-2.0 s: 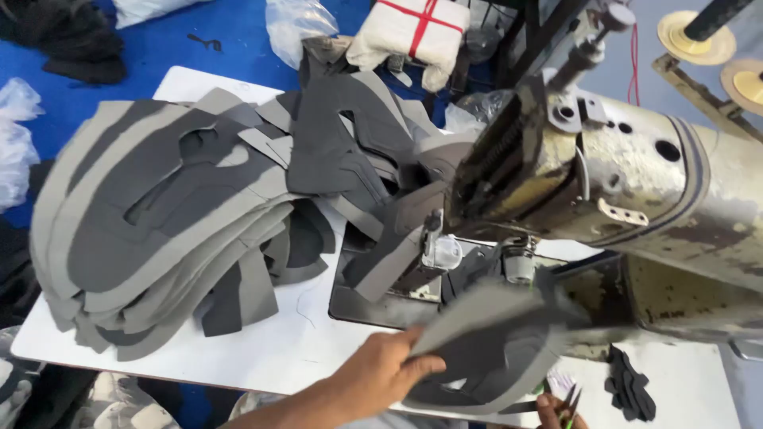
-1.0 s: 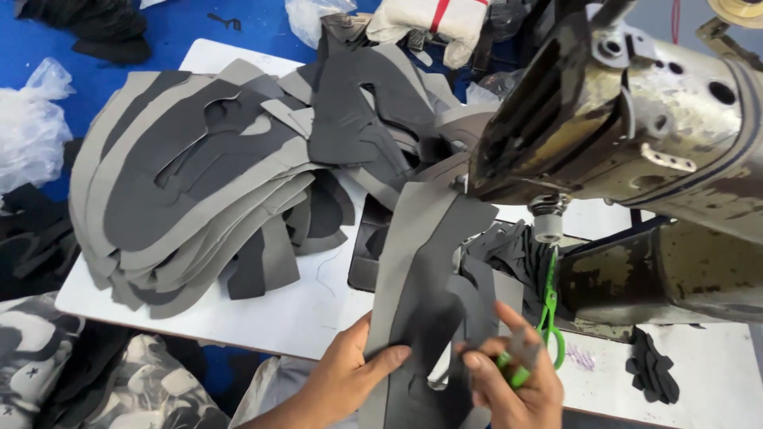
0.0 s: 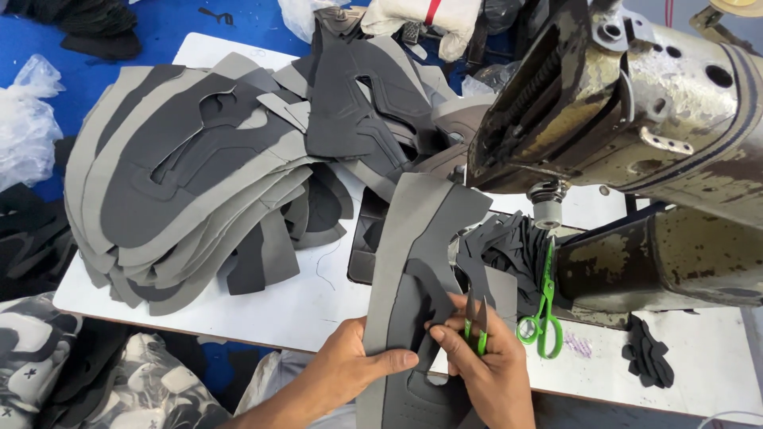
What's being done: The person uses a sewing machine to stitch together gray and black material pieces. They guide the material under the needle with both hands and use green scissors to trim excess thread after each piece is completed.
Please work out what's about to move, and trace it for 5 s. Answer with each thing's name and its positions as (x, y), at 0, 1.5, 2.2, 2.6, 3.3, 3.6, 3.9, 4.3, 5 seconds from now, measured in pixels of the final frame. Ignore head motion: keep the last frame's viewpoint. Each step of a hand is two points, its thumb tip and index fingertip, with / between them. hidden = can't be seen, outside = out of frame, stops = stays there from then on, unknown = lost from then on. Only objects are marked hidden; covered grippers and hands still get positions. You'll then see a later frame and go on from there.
gray and black shoe upper: (427, 307) (428, 302) (422, 294) (423, 296) (422, 301) (422, 299) (421, 298) (424, 305) (472, 311)
black angled overlay strip: (434, 304) (435, 304) (430, 292) (435, 300) (441, 305) (442, 305) (444, 305) (443, 315) (464, 335)
green-handled thread snips: (476, 327) (478, 331) (477, 325) (513, 315) (493, 327) (495, 329) (507, 327) (495, 319) (518, 354)
left hand: (413, 356)/(412, 344) (409, 365)/(402, 341) (412, 351)/(402, 337) (410, 357)/(404, 330) (411, 366)/(405, 327) (412, 367)/(408, 332) (411, 364)/(405, 335) (406, 372)/(403, 341) (424, 367)/(424, 340)
right hand: (438, 332)/(447, 300) (436, 336)/(449, 315) (434, 325)/(439, 323) (478, 309)/(472, 300) (446, 329)/(457, 296) (449, 330)/(461, 298) (472, 323)/(467, 297) (463, 318)/(458, 296) (475, 342)/(483, 341)

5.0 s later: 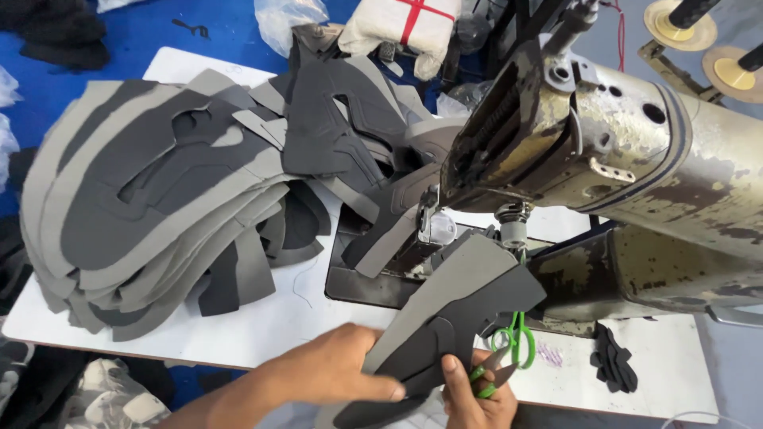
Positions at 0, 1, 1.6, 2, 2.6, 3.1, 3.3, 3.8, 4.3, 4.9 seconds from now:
gray and black shoe upper: (447, 331) (367, 290) (364, 272) (363, 262) (362, 273) (368, 264) (382, 251) (402, 253) (396, 274) (405, 254)
black angled overlay strip: (439, 355) (386, 294) (378, 270) (379, 256) (390, 260) (395, 238) (400, 230) (415, 234) (414, 257) hidden
green-handled thread snips: (490, 373) (435, 308) (420, 291) (422, 273) (442, 260) (445, 251) (486, 286) (520, 330) (473, 324) (385, 239)
gray and black shoe upper: (403, 205) (403, 205) (403, 205) (403, 205) (403, 205) (403, 205) (403, 205) (403, 205) (403, 205) (388, 103)
left hand: (399, 388)/(399, 360) (404, 256)/(402, 257) (397, 239)/(399, 238) (398, 229)/(398, 231) (395, 237)/(405, 212) (399, 218)/(413, 200) (398, 217)/(406, 196) (400, 218)/(396, 199) (367, 227)/(364, 182) (338, 210)/(342, 136)
right hand: (449, 362)/(458, 360) (400, 302)/(401, 307) (386, 278)/(386, 286) (390, 260)/(394, 281) (411, 254)/(415, 264) (422, 238)/(410, 258) (458, 259)/(448, 274) (496, 306)/(481, 318) (474, 325)/(476, 308) (363, 245)/(395, 231)

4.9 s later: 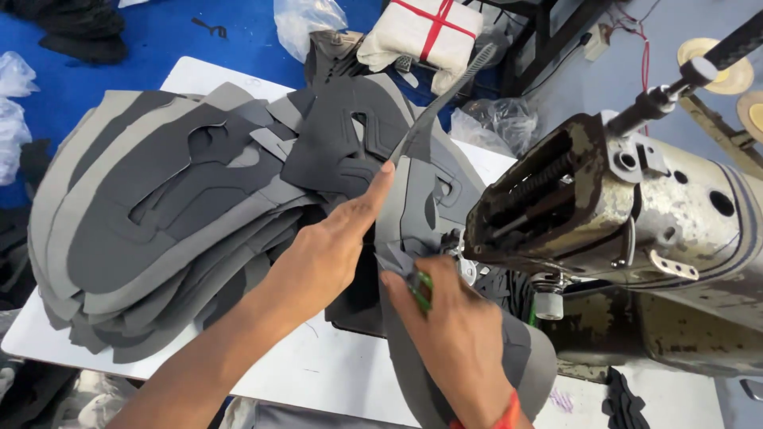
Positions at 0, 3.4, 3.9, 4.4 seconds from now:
gray and black shoe upper: (435, 298) (452, 288) (455, 284) (449, 277)
green-handled thread snips: (414, 279) hidden hidden (538, 389)
gray and black shoe upper: (423, 125) (342, 138) stops
left hand: (362, 241)/(375, 164) (434, 291)/(429, 265) (429, 295)/(425, 267) (435, 278)/(435, 256)

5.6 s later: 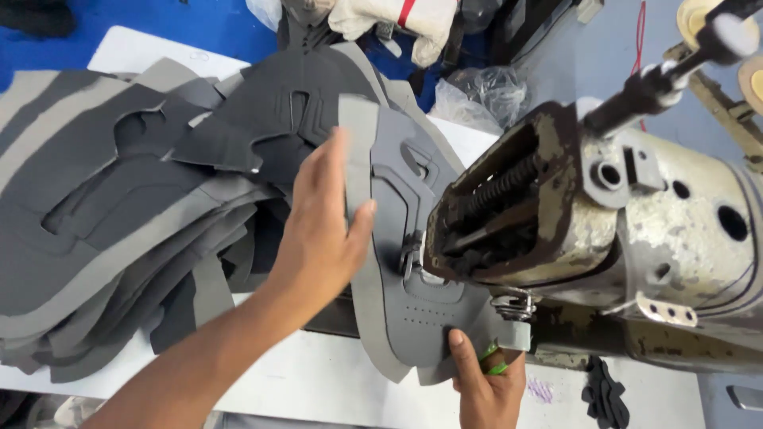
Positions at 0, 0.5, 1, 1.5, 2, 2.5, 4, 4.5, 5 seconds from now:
gray and black shoe upper: (411, 250) (377, 280) (348, 287) (350, 288) (357, 289) (371, 302) (411, 266) (401, 277) (402, 272)
green-handled thread snips: (492, 360) (534, 344) (468, 326) (464, 317) (465, 307) (480, 336) (500, 343) (465, 346) (478, 335)
left hand: (377, 213)/(356, 150) (390, 262)/(391, 253) (386, 266)/(395, 259) (386, 264)/(390, 260) (390, 266)/(393, 263) (385, 289)/(385, 277) (395, 292)/(395, 240) (395, 257)/(431, 238) (390, 308)/(378, 244)
right hand: (460, 334)/(479, 319) (494, 321)/(510, 318) (424, 313)/(448, 281) (427, 307)/(447, 278) (436, 293)/(443, 271) (455, 319)/(466, 301) (464, 322)/(473, 301) (425, 335)/(435, 308) (436, 324)/(446, 298)

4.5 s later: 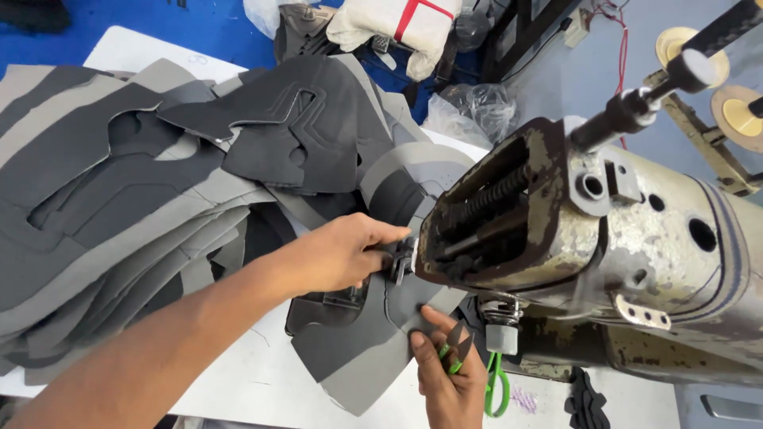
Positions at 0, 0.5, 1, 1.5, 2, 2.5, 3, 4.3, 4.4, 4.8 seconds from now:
gray and black shoe upper: (393, 280) (395, 276) (391, 273) (390, 267) (385, 267) (393, 263) (398, 267) stops
green-handled thread snips: (454, 349) (467, 339) (473, 302) (473, 303) (469, 319) (523, 319) (443, 319) (522, 325) (529, 326) (471, 310)
left hand: (389, 260)/(424, 243) (382, 311)/(372, 247) (376, 294)/(375, 232) (375, 268)/(393, 219) (380, 259)/(402, 236) (388, 264)/(412, 233) (390, 269)/(419, 237) (391, 279)/(418, 235) stops
right hand: (415, 338)/(426, 312) (427, 327)/(437, 303) (450, 313)/(437, 280) (449, 314)/(440, 278) (440, 300)/(440, 289) (534, 301)/(517, 281) (447, 295)/(438, 299) (482, 304)/(476, 302) (489, 317)/(487, 309) (451, 290)/(440, 298)

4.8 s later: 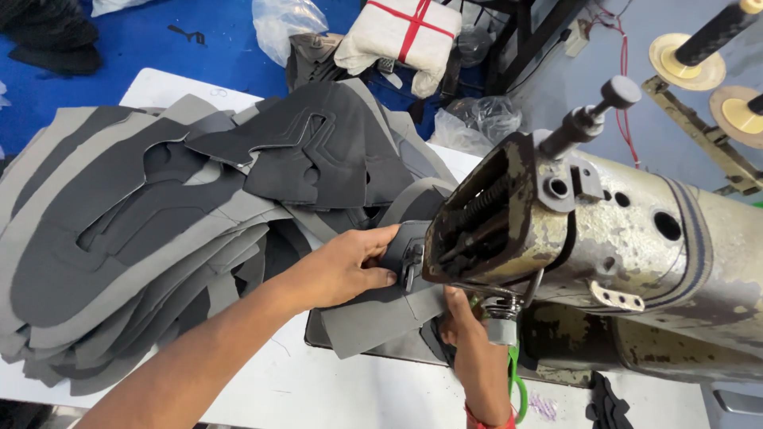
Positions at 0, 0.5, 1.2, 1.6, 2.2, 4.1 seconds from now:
gray and black shoe upper: (405, 268) (404, 278) (407, 277) (391, 272) (421, 202) (409, 165)
green-handled thread snips: (477, 307) (474, 307) (476, 308) (464, 337) (461, 365) (519, 383)
left hand: (397, 281)/(418, 242) (392, 295)/(393, 240) (391, 287)/(398, 233) (384, 259)/(432, 256) (380, 252)/(400, 203) outside/(381, 414)
right hand: (456, 289)/(447, 297) (447, 294)/(447, 302) (448, 290)/(445, 296) (436, 316)/(446, 292) (439, 353)/(436, 347) (507, 358)/(501, 348)

